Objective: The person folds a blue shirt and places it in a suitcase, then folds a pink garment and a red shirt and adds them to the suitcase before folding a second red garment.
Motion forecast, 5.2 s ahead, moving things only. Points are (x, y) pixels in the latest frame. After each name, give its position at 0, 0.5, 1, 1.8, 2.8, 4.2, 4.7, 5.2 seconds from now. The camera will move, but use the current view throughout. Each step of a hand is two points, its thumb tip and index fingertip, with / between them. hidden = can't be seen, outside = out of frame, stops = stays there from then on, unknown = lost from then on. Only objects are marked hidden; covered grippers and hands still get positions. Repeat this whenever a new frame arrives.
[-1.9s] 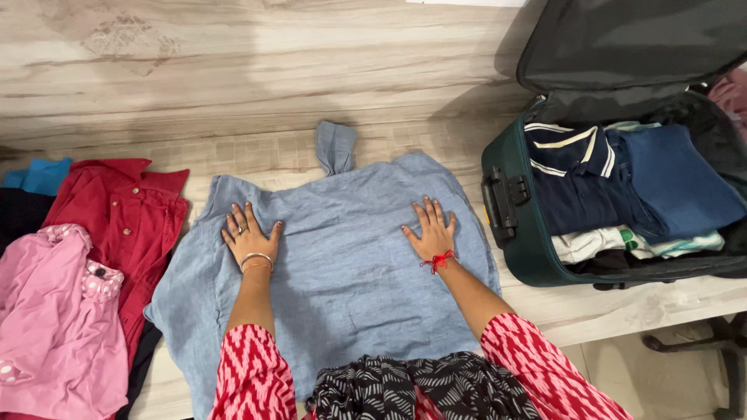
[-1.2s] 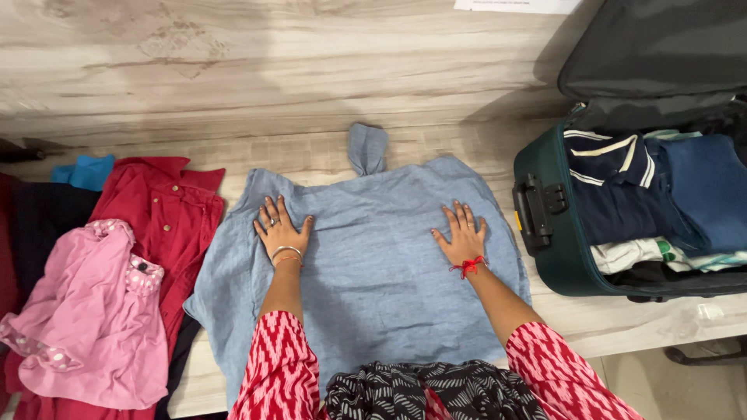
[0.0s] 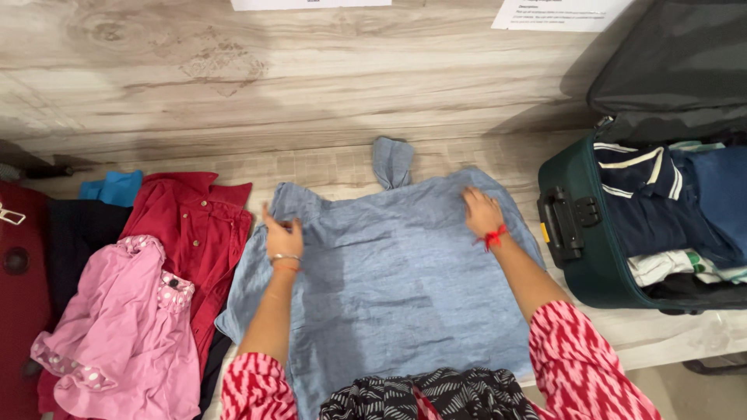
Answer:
light blue button-up shirt: (389, 278) (392, 274) (404, 279) (412, 295) (411, 296) (403, 307) (400, 304) (400, 289)
left hand: (297, 220)/(261, 205) (309, 219)/(303, 220) (302, 198)/(293, 197) (293, 303)/(294, 292) (318, 278)/(318, 264) (330, 292)/(328, 289) (321, 272)/(319, 272) (332, 265)/(308, 240)
right hand: (466, 205)/(461, 190) (480, 180)/(472, 168) (495, 171)/(494, 158) (535, 254)/(522, 246) (394, 192)/(405, 177) (558, 230)/(572, 216) (543, 237)/(531, 218) (476, 241)/(494, 217)

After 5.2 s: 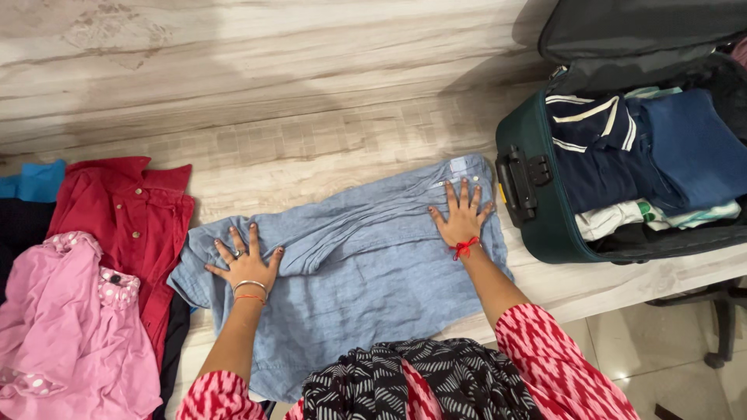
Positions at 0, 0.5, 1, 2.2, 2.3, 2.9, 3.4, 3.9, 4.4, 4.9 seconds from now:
light blue button-up shirt: (356, 266) (351, 261) (347, 269) (374, 274) (378, 275) (374, 275) (359, 247) (351, 246) (345, 258) (346, 257)
left hand: (282, 248)/(253, 224) (280, 228)/(256, 200) (312, 268)/(293, 243) (299, 370)/(280, 388) (315, 379)/(304, 398) (274, 346)/(280, 344) (265, 255)/(271, 257) (292, 267)/(279, 265) (261, 347)/(274, 343) (266, 262)/(281, 262)
right hand: (431, 211)/(448, 184) (432, 207)/(450, 182) (387, 254)/(392, 229) (513, 288)/(529, 292) (514, 289)/(530, 296) (526, 249)/(520, 241) (462, 209)/(483, 186) (451, 207)/(479, 189) (490, 256)/(489, 237) (474, 231)/(476, 206)

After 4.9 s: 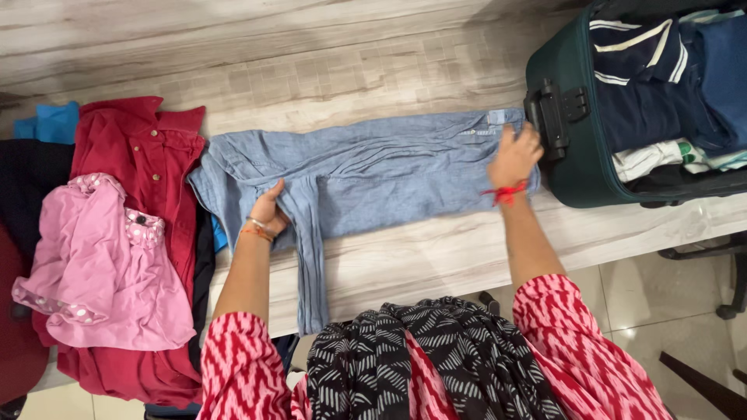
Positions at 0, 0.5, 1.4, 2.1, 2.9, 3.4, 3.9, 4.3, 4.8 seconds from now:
left hand: (283, 179)/(297, 181) (272, 173)/(290, 169) (262, 180)/(281, 170) (287, 200)/(298, 204) (350, 177)/(331, 144) stops
right hand: (500, 157)/(505, 129) (311, 240)/(306, 244) (478, 212)/(481, 204) (496, 165)/(495, 142) (426, 154)/(443, 125) (439, 149)/(460, 118) stops

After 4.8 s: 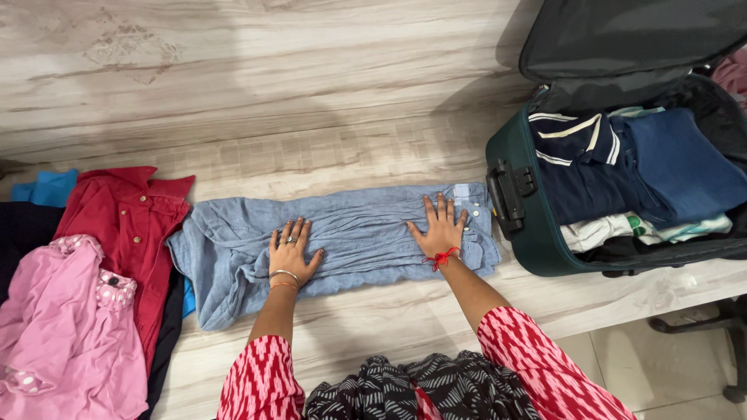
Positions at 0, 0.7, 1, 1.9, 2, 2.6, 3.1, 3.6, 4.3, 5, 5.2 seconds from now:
light blue button-up shirt: (338, 240) (338, 240) (338, 240) (327, 236) (322, 237) (276, 245) (272, 246) (247, 254) (300, 228) (681, 162) outside
left hand: (321, 251)/(308, 220) (320, 251)/(307, 221) (321, 251)/(308, 220) (314, 249)/(299, 218) (313, 248)/(298, 218) (267, 223)/(300, 222) (263, 232)/(281, 233) (229, 260)/(189, 252) (307, 196)/(349, 203) (536, 145)/(566, 158) (613, 116)/(636, 126)
right hand: (409, 224)/(427, 196) (408, 223)/(427, 196) (410, 224)/(429, 195) (438, 223)/(466, 224) (436, 218)/(458, 214) (292, 270)/(300, 238) (348, 231)/(364, 218) (317, 232)/(323, 223) (392, 295)/(358, 266) (625, 315)/(596, 273) (726, 281)/(705, 245)

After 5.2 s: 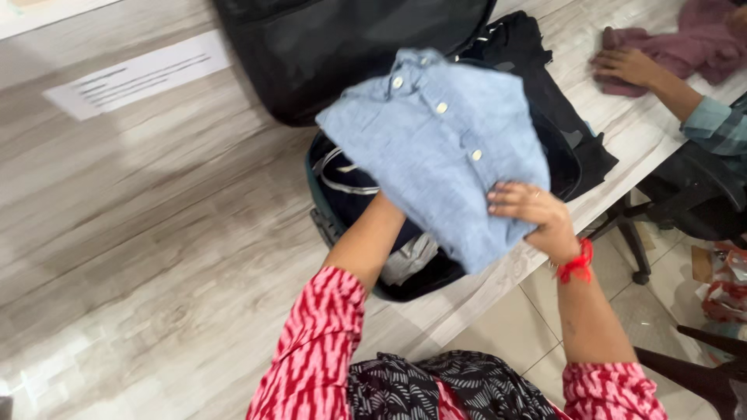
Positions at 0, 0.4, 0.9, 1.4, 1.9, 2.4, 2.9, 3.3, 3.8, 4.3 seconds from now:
light blue button-up shirt: (449, 152) (499, 122) (476, 129) (346, 238) stops
pink shorts with polka-dot trim: outside outside outside outside outside outside outside (197, 327) (219, 340) (236, 280)
left hand: (406, 121)/(428, 120) (404, 139)/(422, 142) (354, 139)/(360, 126) (211, 302)/(190, 304) (198, 379)/(170, 369) outside outside (172, 373)/(183, 350) (147, 315)/(167, 303) (225, 355)/(239, 334)
right hand: (522, 228)/(493, 211) (546, 195)/(511, 186) (482, 176)/(480, 128) (405, 173)/(413, 142) (258, 332)/(246, 301) (239, 357)/(234, 311) (239, 355)/(229, 310) (245, 297)/(243, 268) (277, 270)/(294, 254) (314, 325)/(309, 301)

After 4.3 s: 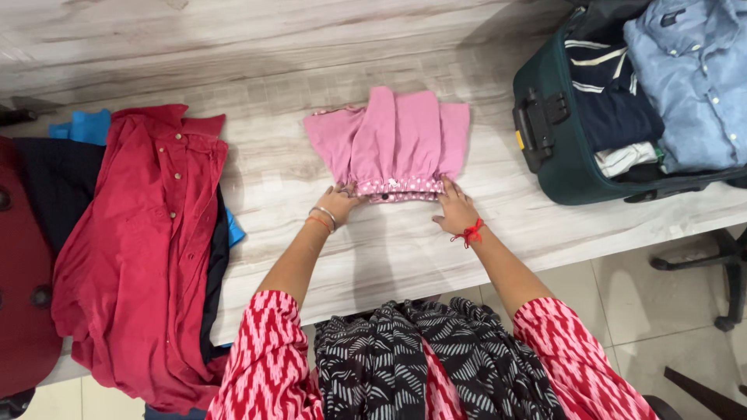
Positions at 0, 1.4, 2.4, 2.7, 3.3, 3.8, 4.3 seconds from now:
pink shorts with polka-dot trim: (394, 146) (398, 142) (387, 171) (395, 187) (435, 160) (438, 180) (427, 196)
left hand: (349, 206)/(366, 196) (354, 207)/(367, 193) (380, 188)/(387, 180) (415, 181)/(395, 175) (380, 167)/(376, 164) (369, 222)/(372, 202) (377, 224)/(383, 205)
right hand: (432, 222)/(437, 200) (426, 194)/(424, 178) (430, 184)/(431, 171) (406, 217)/(401, 200) (485, 171)/(480, 151) (464, 228)/(450, 201) (472, 224)/(469, 208)

